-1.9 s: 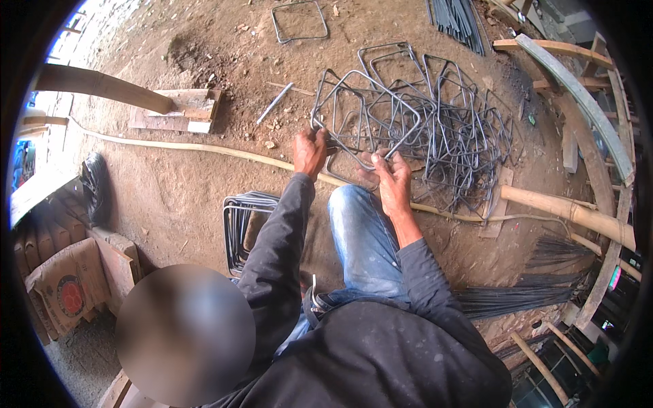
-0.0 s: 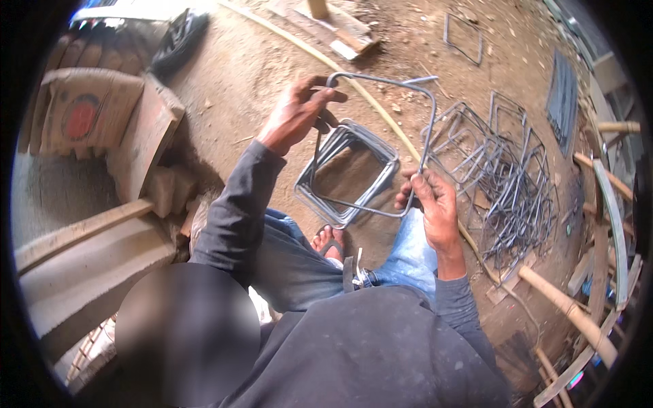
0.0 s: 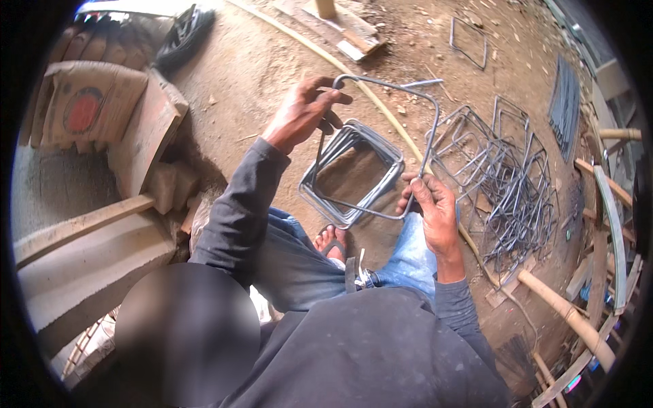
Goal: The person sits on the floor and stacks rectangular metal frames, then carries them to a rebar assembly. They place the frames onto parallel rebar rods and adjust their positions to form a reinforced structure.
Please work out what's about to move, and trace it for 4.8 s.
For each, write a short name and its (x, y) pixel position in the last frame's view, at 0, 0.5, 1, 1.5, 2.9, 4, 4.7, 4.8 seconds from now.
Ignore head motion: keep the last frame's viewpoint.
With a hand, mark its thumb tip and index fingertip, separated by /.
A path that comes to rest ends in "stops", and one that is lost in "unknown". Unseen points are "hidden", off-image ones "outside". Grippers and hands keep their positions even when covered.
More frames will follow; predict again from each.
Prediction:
rectangular metal frame: (377, 146) (380, 141) (353, 168) (352, 171) hidden hidden hidden hidden
rectangular metal frame: hidden hidden hidden hidden (493, 139) (353, 171) hidden hidden
left hand: (340, 91)/(342, 87) (323, 126)/(330, 117) (302, 179)/(305, 175) (304, 199)/(309, 187) (315, 173)/(317, 157) (328, 137)/(325, 148) (323, 158)/(321, 151) (322, 159)/(318, 152)
right hand: (417, 180)/(403, 177) (436, 147)/(430, 136) (396, 190)/(383, 187) (394, 194)/(385, 186) (534, 153)/(519, 142) (307, 198)/(307, 196) (440, 155)/(444, 153) (439, 168)/(445, 168)

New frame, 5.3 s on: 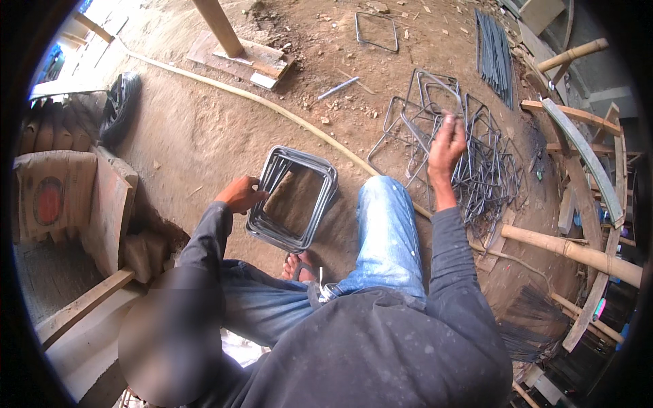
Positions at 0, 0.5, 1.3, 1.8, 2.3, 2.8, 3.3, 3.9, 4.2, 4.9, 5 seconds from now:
stack of rectangular metal frames: (293, 199) (293, 199) (293, 199) (289, 192) (297, 196) (297, 197) (277, 187) (272, 182) (282, 195) (330, 203) (327, 200)
rectangular metal frame: (431, 115) (354, 130) (291, 198) hidden hidden hidden hidden hidden hidden hidden hidden
left hand: (266, 195)/(260, 190) (269, 174)/(259, 187) (273, 187)/(258, 181) (340, 197)/(327, 205) (344, 207)/(339, 198) (333, 203)/(334, 195) (289, 174)/(300, 183) (269, 178)/(247, 165) (274, 193)/(269, 188) (336, 199)/(329, 211) (333, 197)/(329, 200)
right hand: (449, 118)/(441, 114) (374, 179)/(359, 167) (287, 236)/(297, 223) (327, 218)/(324, 209) (330, 200)/(317, 206) (329, 199)/(313, 200) (325, 186)/(306, 190) (290, 180)/(280, 181) (282, 196)/(284, 198) (342, 200)/(346, 203) (340, 196)/(347, 199)

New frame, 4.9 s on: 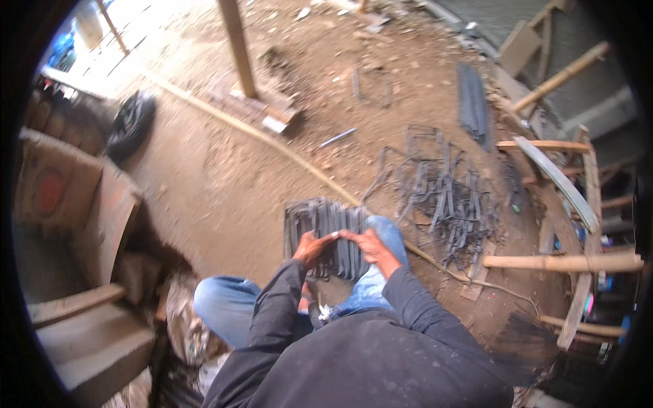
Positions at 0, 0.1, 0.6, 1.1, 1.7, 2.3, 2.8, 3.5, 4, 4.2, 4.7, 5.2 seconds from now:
stack of rectangular metal frames: (329, 239) (326, 237) (320, 235) (352, 264) (346, 256) (350, 255) (352, 255) (355, 262) (425, 281) (496, 330) hidden hidden
left hand: (337, 232)/(329, 244) (333, 231)/(328, 236) (319, 228)/(302, 225) (348, 255)/(344, 258) (342, 251)/(339, 252) (345, 245)/(340, 247) (348, 246)/(342, 247) (353, 255)/(348, 262) (405, 298)/(398, 297) (463, 355)/(449, 361) unknown
right hand: (341, 234)/(343, 239) (338, 232)/(343, 236) (323, 232)/(334, 233) (351, 263)/(349, 261) (341, 258)/(343, 255) (348, 256)/(350, 253) (348, 257)/(351, 255) (345, 271)/(347, 266) (419, 305)/(410, 307) (474, 372)/(453, 352) unknown

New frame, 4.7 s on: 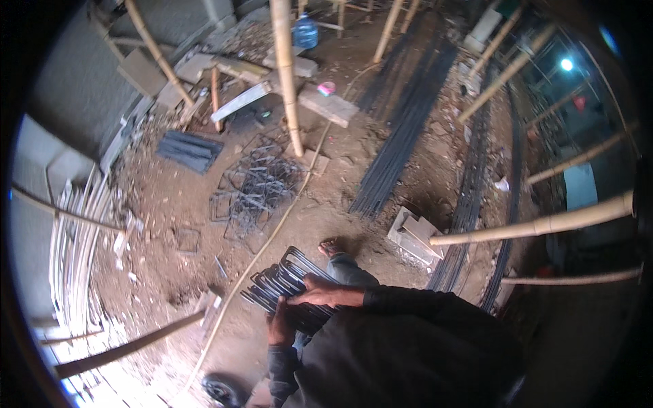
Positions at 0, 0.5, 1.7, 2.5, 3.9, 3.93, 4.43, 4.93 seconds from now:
stack of rectangular metal frames: (293, 290) (352, 258) (453, 287) (500, 313) (543, 268) (543, 267) (553, 247) (556, 236)
left hand: (283, 298)/(294, 301) (348, 258)/(347, 262) (451, 274)/(444, 279) (500, 312)/(491, 313) (538, 273)/(533, 276) (539, 271)/(534, 274) (558, 249)/(552, 249) (557, 237)/(552, 237)
right hand: (286, 299)/(300, 291) (345, 262)/(344, 260) (450, 284)/(444, 283) (500, 314)/(494, 313) (546, 277)/(546, 272) (546, 275)/(545, 271) (551, 252)/(548, 254) (560, 239)/(555, 241)

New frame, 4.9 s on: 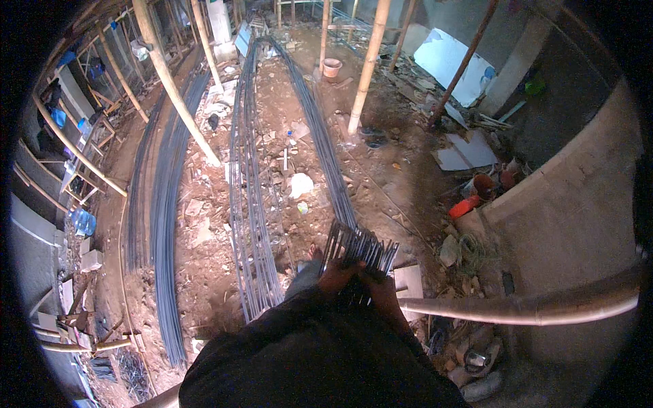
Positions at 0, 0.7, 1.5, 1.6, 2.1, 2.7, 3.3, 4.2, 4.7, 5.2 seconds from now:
stack of rectangular metal frames: (358, 260) (354, 170) (366, 111) (369, 105) (359, 92) (328, 61) (301, 41) (290, 28) (292, 22) (300, 20)
left hand: (361, 262)/(357, 260) (362, 175)/(359, 178) (371, 109)/(368, 112) (373, 104)/(370, 106) (360, 95)/(358, 99) (328, 60)/(328, 65) (301, 40)/(301, 44) (290, 26)/(291, 28) (290, 20)/(291, 23) (301, 15)/(301, 18)
right hand: (360, 273)/(361, 273) (359, 182)/(362, 188) (372, 119)/(372, 125) (373, 111)/(374, 117) (359, 93)/(359, 97) (328, 61)/(328, 64) (302, 40)/(301, 44) (290, 29)/(291, 31) (290, 24)/(290, 25) (298, 24)/(299, 27)

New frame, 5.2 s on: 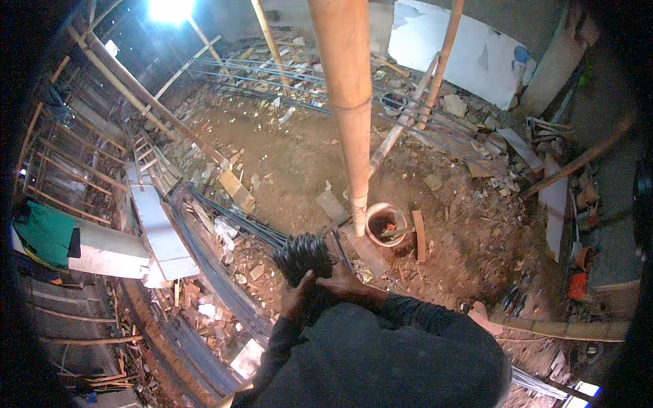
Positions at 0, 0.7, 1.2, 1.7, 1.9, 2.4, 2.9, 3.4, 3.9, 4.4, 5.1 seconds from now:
stack of rectangular metal frames: (306, 267) (303, 228) (260, 185) (286, 157) (304, 137) (349, 93) (407, 101) (464, 184) (482, 207) (494, 197) (496, 184)
left hand: (311, 272)/(312, 271) (299, 228)/(302, 231) (261, 185)/(263, 191) (286, 152)/(287, 157) (296, 128)/(301, 135) (348, 87)/(347, 96) (414, 99)/(403, 107) (477, 185)/(470, 192) (499, 210)/(490, 216) (497, 203)/(505, 206) (505, 183)/(498, 189)
right hand: (314, 280)/(314, 275) (306, 245)/(316, 245) (257, 190)/(265, 191) (291, 163)/(298, 163) (300, 152)/(314, 158) (346, 105)/(362, 102) (405, 101)/(412, 114) (450, 188)/(463, 197) (474, 214)/(482, 219) (503, 193)/(504, 201) (504, 183)/(504, 185)

